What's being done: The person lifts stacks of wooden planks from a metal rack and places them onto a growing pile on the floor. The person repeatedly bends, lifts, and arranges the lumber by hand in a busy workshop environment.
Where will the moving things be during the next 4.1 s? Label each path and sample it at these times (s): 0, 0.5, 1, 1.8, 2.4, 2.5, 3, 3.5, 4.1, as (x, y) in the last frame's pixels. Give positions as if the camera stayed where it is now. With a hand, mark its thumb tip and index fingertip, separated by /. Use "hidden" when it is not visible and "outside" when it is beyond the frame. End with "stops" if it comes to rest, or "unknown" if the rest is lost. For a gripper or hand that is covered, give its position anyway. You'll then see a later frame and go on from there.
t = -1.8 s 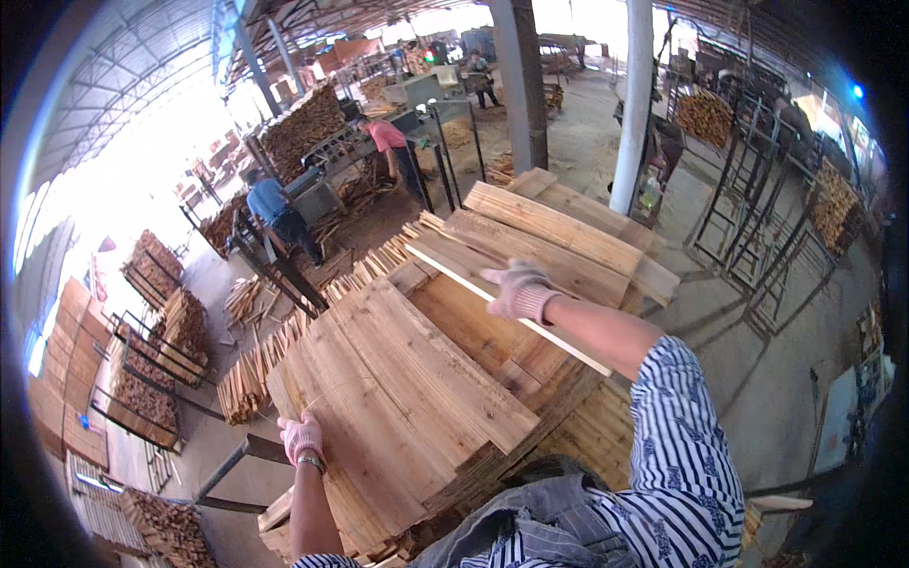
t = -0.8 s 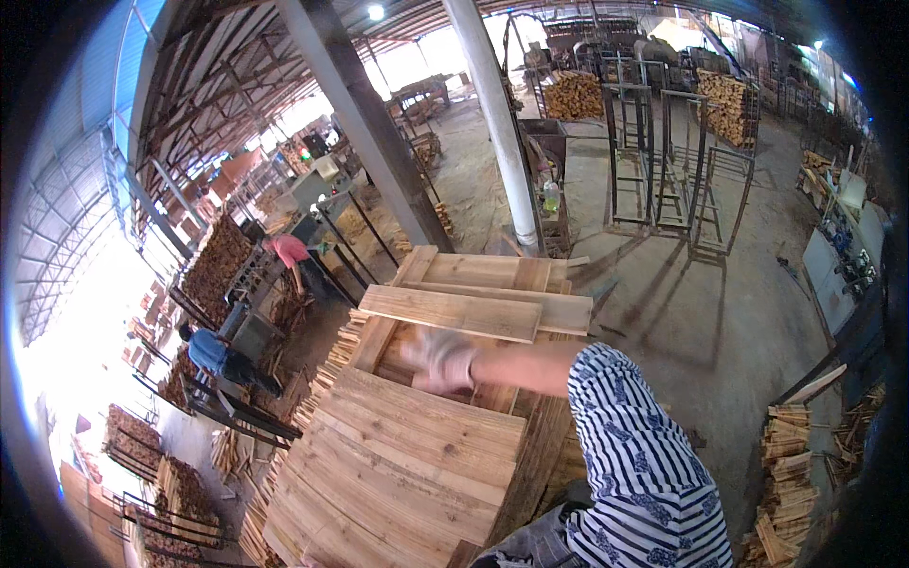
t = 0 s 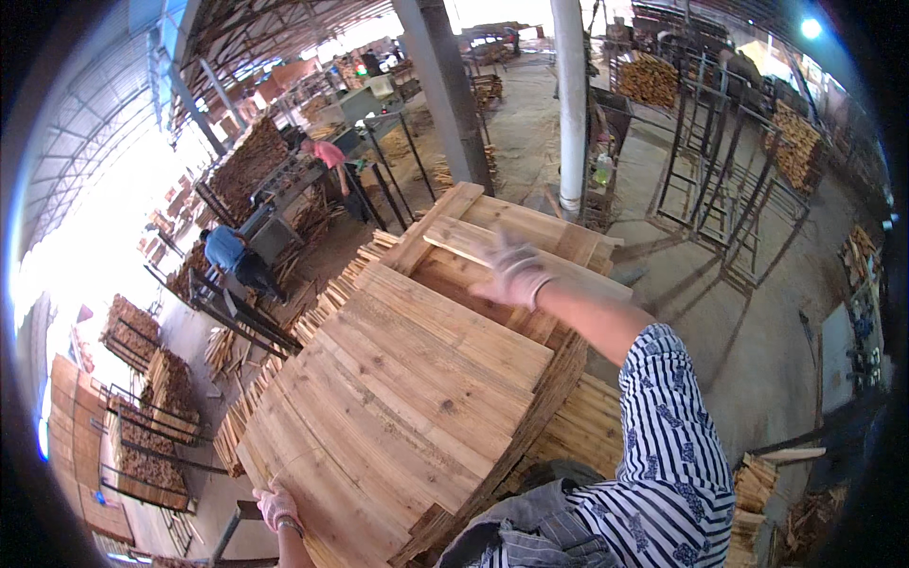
pale wooden plank: (525, 261) (460, 287) hidden hidden hidden hidden hidden hidden hidden
left hand: (271, 480)/(257, 490) (275, 483)/(265, 490) (321, 470)/(292, 477) outside outside outside outside outside outside
right hand: (487, 294)/(484, 264) (458, 299)/(455, 275) (469, 401)/(450, 393) outside outside outside outside outside outside

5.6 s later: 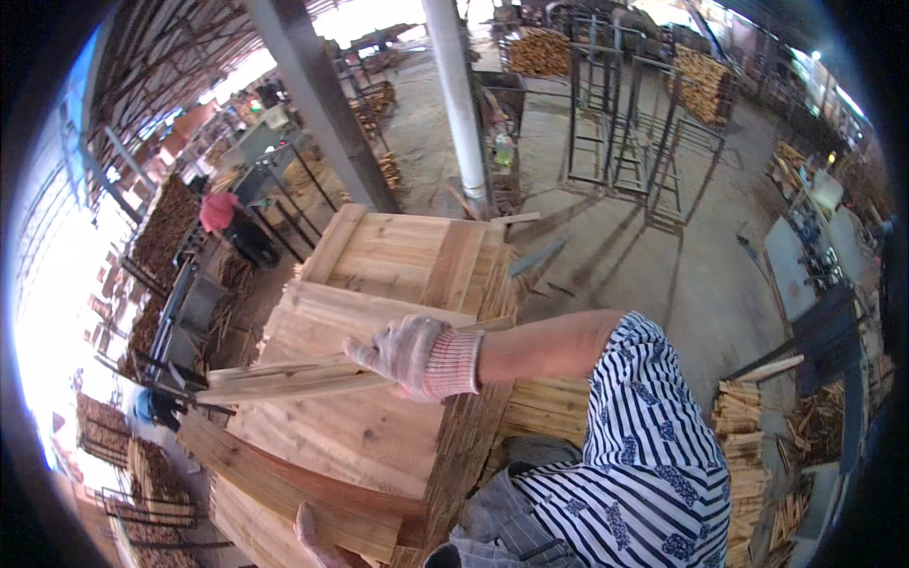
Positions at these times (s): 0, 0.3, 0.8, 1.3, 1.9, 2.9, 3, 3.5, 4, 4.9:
small bundle of wooden planks: (341, 373) (383, 352) (393, 290) (397, 240) (405, 258) (398, 260) stops
orange-edged wooden plank: hidden hidden hidden hidden hidden (411, 324) (465, 324) (464, 334) (475, 353) (482, 224)
brown wooden plank: (291, 490) (309, 470) (309, 480) (309, 476) (306, 484) (290, 448) (270, 491) (262, 560) outside (407, 559)
left hand: (301, 513)/(307, 501) (315, 497)/(321, 486) (321, 493)/(330, 495) (327, 494)/(334, 493) (325, 498)/(335, 495) (278, 466)/(284, 438) (239, 493)/(254, 458) (250, 567)/(227, 553) outside (411, 562)/outside
right hand: (400, 388)/(355, 340) (374, 368)/(350, 312) (381, 285)/(385, 275) (394, 258)/(379, 231) (396, 247)/(398, 227) (387, 327)/(412, 282) (453, 312)/(469, 280) (462, 309)/(486, 304) (476, 311)/(488, 307) (474, 239)/(492, 200)

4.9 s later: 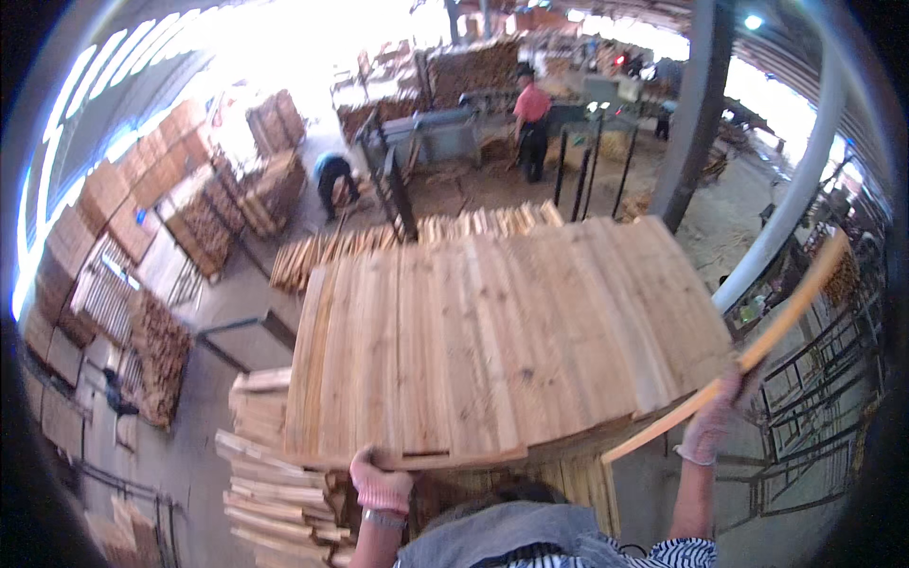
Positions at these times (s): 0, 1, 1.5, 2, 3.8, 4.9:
orange-edged wooden plank: (746, 362) (611, 343) (605, 306) (576, 253) hidden (602, 237)
brown wooden plank: (405, 460) (404, 287) (402, 275) (403, 274) hidden (402, 266)
reddish wooden plank: hidden hidden hidden hidden (299, 554) (336, 512)
left hand: (403, 465)/(388, 455) (419, 298)/(415, 265) (404, 288)/(406, 259) (405, 289)/(408, 261) (362, 559)/(362, 560) (300, 558)/(308, 560)
right hand: (738, 366)/(761, 356) (640, 384)/(636, 343) (648, 337)/(631, 299) (607, 266)/(574, 241) (330, 545)/(330, 525) (390, 552)/(373, 508)

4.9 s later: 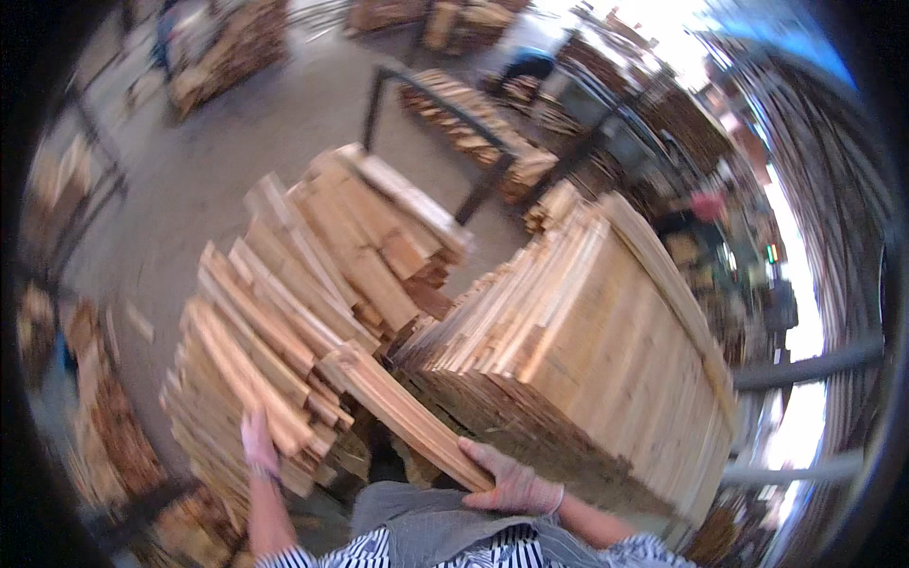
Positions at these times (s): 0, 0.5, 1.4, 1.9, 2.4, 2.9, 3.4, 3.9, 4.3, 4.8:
reddish wooden plank: (409, 419) (637, 374) (678, 439) (678, 436) (671, 462) (694, 459) stops
brown wooden plank: (249, 381) (410, 232) (601, 394) (585, 400) (581, 403) (596, 384) stops
large bundle of wooden planks: hidden hidden hidden hidden hidden (249, 381) (249, 381) (249, 381) (253, 379) (313, 442)
left hand: (260, 408)/(257, 405) (409, 409)/(377, 356) (597, 425)/(632, 376) (569, 426)/(614, 375) (580, 432)/(614, 380) (582, 466)/(589, 434) (300, 445)/(289, 465) (301, 418)/(269, 452) (299, 422)/(262, 454) (369, 502)/(320, 519)
right hand: (466, 503)/(464, 441) (628, 459)/(661, 406) (674, 467)/(691, 432) (691, 481)/(701, 445) (695, 482)/(698, 457) (587, 517)/(578, 491) (366, 437)/(371, 407) (313, 419)/(340, 387) (328, 426)/(359, 388) (406, 506)/(409, 480)

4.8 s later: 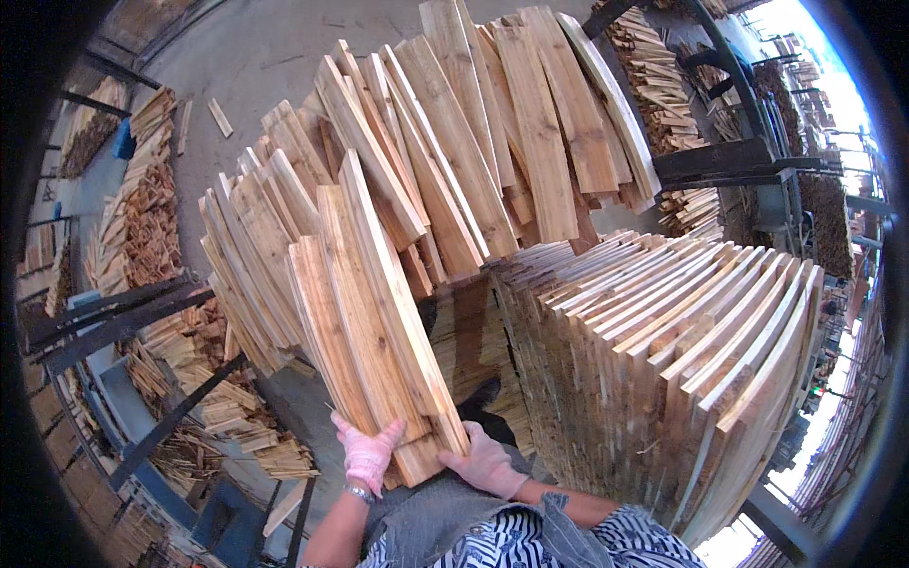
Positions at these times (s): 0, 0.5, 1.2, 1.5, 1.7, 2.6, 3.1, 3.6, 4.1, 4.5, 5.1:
large bundle of wooden planks: (372, 319) (375, 306) (367, 276) (690, 138) (772, 285) (706, 469) (718, 472) (717, 398) (696, 443) (708, 488) (710, 463)
left hand: (400, 420)/(328, 408) (342, 376)/(361, 367) (368, 383)/(382, 352) (680, 264)/(650, 229) (776, 306)/(758, 282) (788, 308)/(773, 246) (777, 258)/(769, 174) (767, 250)/(769, 189) (757, 233)/(748, 196) (765, 408)/(781, 382) (755, 441)/(758, 426)
right hand: (441, 447)/(457, 415) (427, 334)/(418, 318) (495, 467)/(478, 332) (771, 461)/(814, 335) (791, 439)/(815, 386) (739, 475)/(754, 472) (762, 473)/(766, 465) (742, 418)/(750, 414) (730, 469)/(747, 475) (729, 499)/(740, 497) (713, 506)/(723, 503)

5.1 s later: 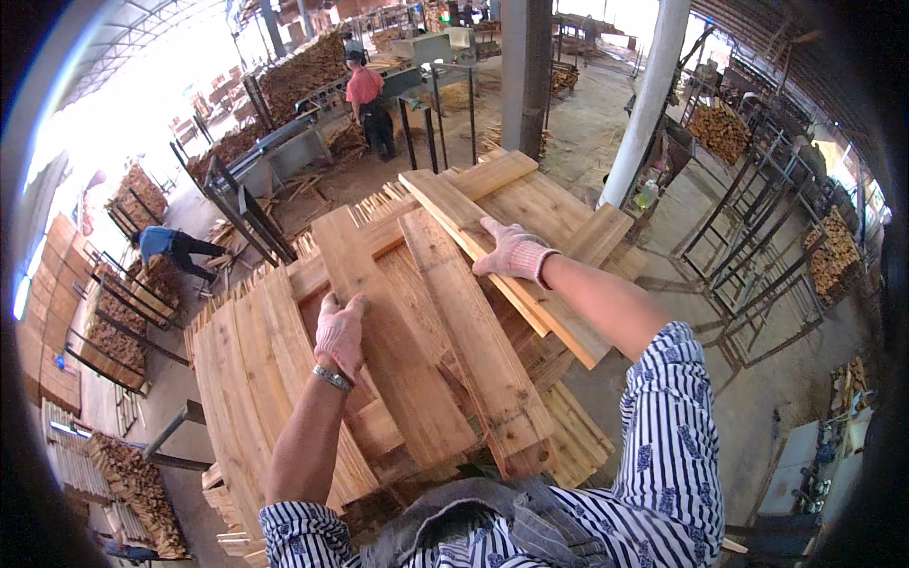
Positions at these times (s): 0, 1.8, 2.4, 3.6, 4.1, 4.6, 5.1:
large bundle of wooden planks: (412, 334) (397, 325) (387, 342) (375, 351) stops
left hand: (354, 302)/(347, 295) (411, 302)/(388, 273) (301, 385)/(276, 369) (307, 392)/(285, 375) (331, 367)/(310, 362) (414, 548)/(405, 528) outside
right hand: (473, 269)/(484, 219) (496, 243)/(500, 198) (436, 293)/(447, 250) (359, 215)/(370, 201) (309, 292)/(296, 268) outside (346, 558)/(317, 533)

